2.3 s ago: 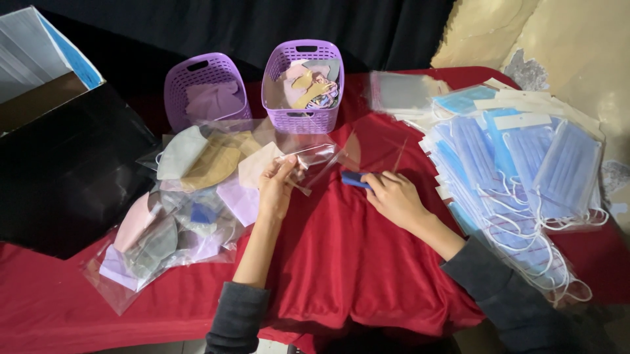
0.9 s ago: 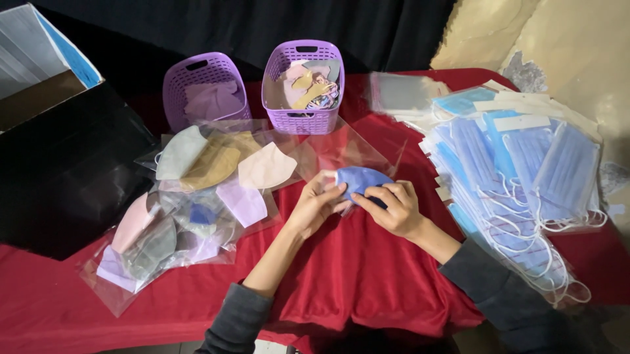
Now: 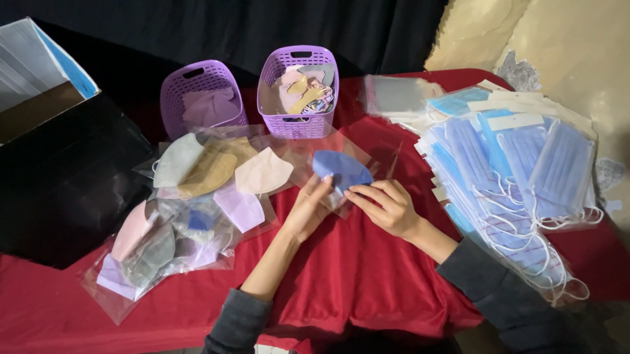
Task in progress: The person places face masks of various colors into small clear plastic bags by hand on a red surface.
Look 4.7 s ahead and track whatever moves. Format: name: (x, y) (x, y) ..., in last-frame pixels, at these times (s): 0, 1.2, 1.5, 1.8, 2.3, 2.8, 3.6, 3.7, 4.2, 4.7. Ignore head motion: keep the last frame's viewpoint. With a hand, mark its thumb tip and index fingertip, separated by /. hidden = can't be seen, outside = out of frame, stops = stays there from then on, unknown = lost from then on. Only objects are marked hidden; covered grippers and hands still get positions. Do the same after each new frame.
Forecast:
dark blue face mask: (341, 169) (288, 151) (190, 147) (164, 162) stops
clear plastic bag: (341, 172) (292, 155) (193, 151) (161, 167) stops
clear plastic bag: (377, 157) (377, 157) (377, 157) (377, 157) (367, 160) (353, 180) (315, 174) (314, 170) (306, 163) (303, 168)
left hand: (330, 178)/(331, 165) (287, 160)/(299, 175) (212, 150)/(193, 152) (194, 159)/(186, 158) (252, 158)/(263, 143) (309, 164)/(339, 194) (306, 170)/(307, 173) (303, 166)/(304, 173) (299, 159)/(299, 172) (299, 162)/(298, 171)
right hand: (357, 198)/(350, 195) (343, 212)/(337, 188) (343, 206)/(337, 187) (343, 204)/(337, 184) (367, 185)/(365, 169) (354, 193)/(349, 191) (346, 161)/(337, 154) (337, 136)/(331, 128) (288, 99)/(290, 87) (322, 48)/(326, 44)

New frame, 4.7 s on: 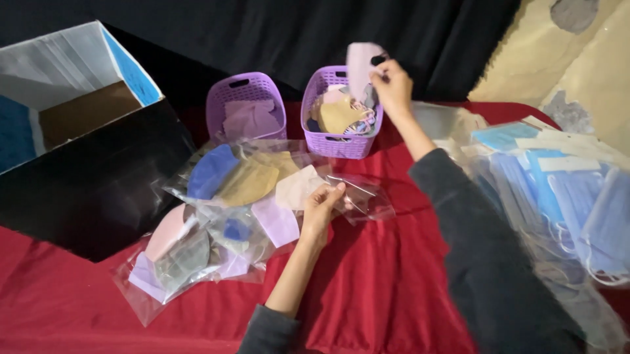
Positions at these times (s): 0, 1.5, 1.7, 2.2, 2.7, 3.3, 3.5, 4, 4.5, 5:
clear plastic bag: (358, 198) (358, 203) (358, 203) (363, 207) (381, 205) (397, 208) (398, 208) (400, 219) (404, 220) (390, 213)
pale mauve face mask: (362, 69) (444, 220) (439, 219) (426, 230) (426, 236) (428, 230) (429, 233) (412, 221) (412, 225) (394, 211)
left hand: (343, 186)/(341, 195) (335, 185)/(331, 194) (334, 185)/(331, 194) (338, 188)/(335, 195) (361, 193)/(360, 197) (390, 224)/(384, 205) (395, 232)/(387, 202) (390, 225)/(380, 193) (389, 220)/(387, 206) (399, 230)/(399, 221)
right hand: (373, 74)/(377, 71) (440, 211)/(436, 198) (430, 220)/(432, 211) (421, 233)/(420, 221) (410, 245)/(409, 215) (412, 239)/(418, 207) (411, 241)/(418, 209) (417, 228)/(416, 215) (417, 227)/(417, 231) (418, 229)/(410, 219)

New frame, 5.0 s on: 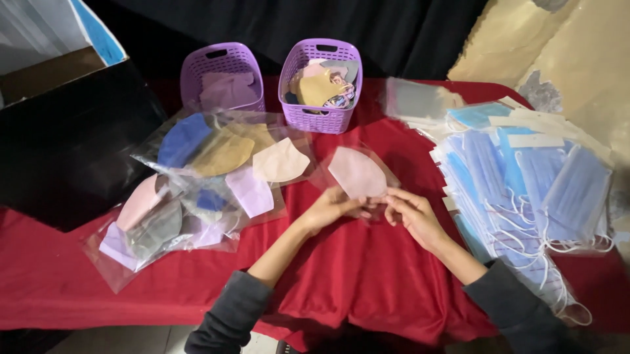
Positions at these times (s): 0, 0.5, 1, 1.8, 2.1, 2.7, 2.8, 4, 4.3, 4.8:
clear plastic bag: (354, 175) (175, 147) (131, 267) stops
pale mauve face mask: (357, 172) (169, 145) (127, 267) stops
tan face mask: (318, 89) (318, 89) (318, 89) (315, 87) (312, 86) (339, 146) (344, 182) (361, 207) stops
clear plastic bag: hidden hidden hidden hidden hidden hidden hidden (408, 106) (394, 119) (352, 176)
left hand: (370, 199)/(371, 191) (216, 133)/(200, 130) (220, 137)/(274, 144) (342, 190)/(347, 190) (345, 191)/(350, 192) (338, 176)/(340, 168) (349, 186)/(352, 173) (347, 182)/(344, 169) (325, 160)/(353, 172) (347, 186)/(352, 184)
right hand: (389, 199)/(382, 190) (392, 196)/(383, 183) (385, 201)/(377, 192) (302, 103)/(304, 100) (310, 101)/(312, 99) (363, 159)/(357, 154) (367, 182)/(359, 176) (410, 114)/(408, 113) (395, 137)/(388, 129) (377, 192)/(380, 168)

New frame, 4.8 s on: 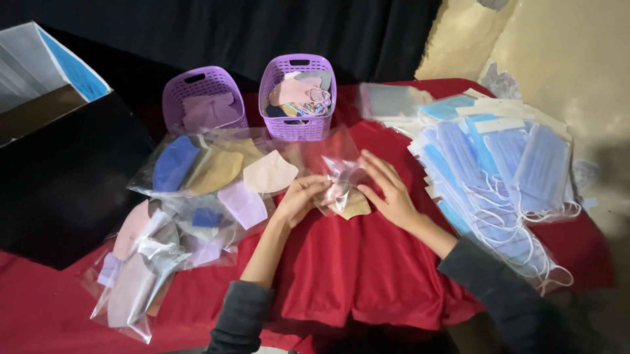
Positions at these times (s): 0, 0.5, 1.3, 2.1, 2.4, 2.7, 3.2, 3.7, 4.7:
tan face mask: (350, 204) (336, 202) (346, 185) (334, 176) (328, 169) (275, 149) (158, 167) stops
clear plastic bag: (333, 172) (316, 161) (316, 153) (330, 163) (332, 167) (275, 152) (165, 167) stops
clear plastic bag: hidden hidden hidden hidden hidden hidden hidden (386, 102) (373, 90)
left hand: (330, 183)/(335, 180) (311, 169)/(314, 167) (320, 169)/(321, 162) (341, 187)/(336, 179) (344, 191)/(339, 184) (297, 162)/(288, 154) (204, 152)/(217, 141) (280, 159)/(294, 161) (293, 163)/(309, 167)
right hand: (358, 184)/(357, 161) (342, 211)/(342, 192) (351, 194)/(350, 185) (352, 193)/(350, 188) (353, 191)/(348, 178) (364, 181)/(356, 170) (360, 188)/(352, 177) (377, 117)/(380, 109) (379, 104)/(376, 95)

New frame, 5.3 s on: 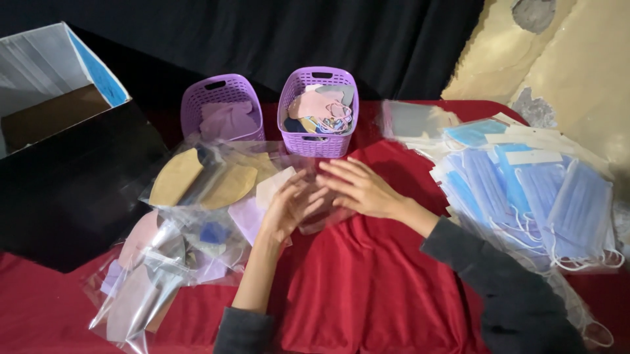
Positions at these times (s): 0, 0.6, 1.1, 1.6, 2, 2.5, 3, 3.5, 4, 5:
light pink face mask with ear loops: (316, 104) (316, 104) (317, 108) (379, 154) (411, 207) (410, 207) (419, 212) (433, 219) (409, 226) (364, 226)
clear plastic bag: (320, 197) (316, 196) (316, 196) (315, 200) (312, 199) (314, 199) (310, 197) (314, 199) (315, 201) (341, 193)
left hand: (302, 183)/(307, 169) (303, 187)/(304, 171) (303, 188)/(304, 172) (304, 182)/(304, 176) (302, 183)/(301, 176) (306, 180)/(303, 175) (302, 180)/(299, 175) (304, 182)/(300, 178) (306, 180)/(302, 178) (334, 191)/(332, 176)
right hand: (330, 199)/(320, 180) (325, 118)/(318, 106) (326, 116)/(322, 110) (403, 157)/(401, 145) (442, 212)/(436, 201) (419, 198)/(392, 187) (424, 205)/(418, 203) (435, 213)/(429, 202) (418, 220)/(416, 211) (371, 219)/(368, 207)

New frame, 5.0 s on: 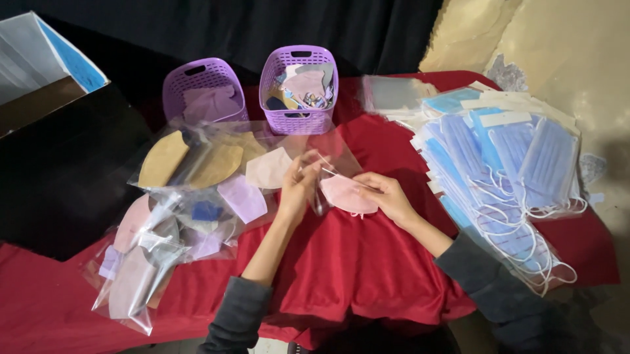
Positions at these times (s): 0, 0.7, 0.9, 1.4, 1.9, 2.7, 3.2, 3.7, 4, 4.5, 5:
light pink face mask with ear loops: (348, 195) (342, 175) (346, 182) (345, 199) (341, 190) (343, 191) (340, 177) (342, 173) (338, 175) (232, 140) (164, 151)
clear plastic bag: (325, 165) (327, 149) (329, 149) (337, 154) (333, 159) (338, 164) (339, 168) (338, 178) (346, 180) (235, 143) (171, 150)
left hand: (318, 164)/(316, 150) (325, 170)/(318, 152) (333, 175)/(328, 155) (340, 181)/(338, 162) (335, 180)/(333, 168) (346, 183)/(341, 181) (346, 187)/(344, 177) (322, 174)/(323, 167) (346, 185)/(345, 179) (251, 144)/(243, 144) (168, 115)/(203, 122)
right hand: (356, 188)/(352, 177) (361, 182)/(359, 175) (367, 182)/(364, 180) (361, 187)/(359, 183) (352, 193)/(347, 182) (355, 186)/(357, 172) (354, 194)/(351, 194) (363, 184)/(367, 173) (360, 183)/(356, 170) (371, 174)/(363, 161) (367, 179)/(360, 167)

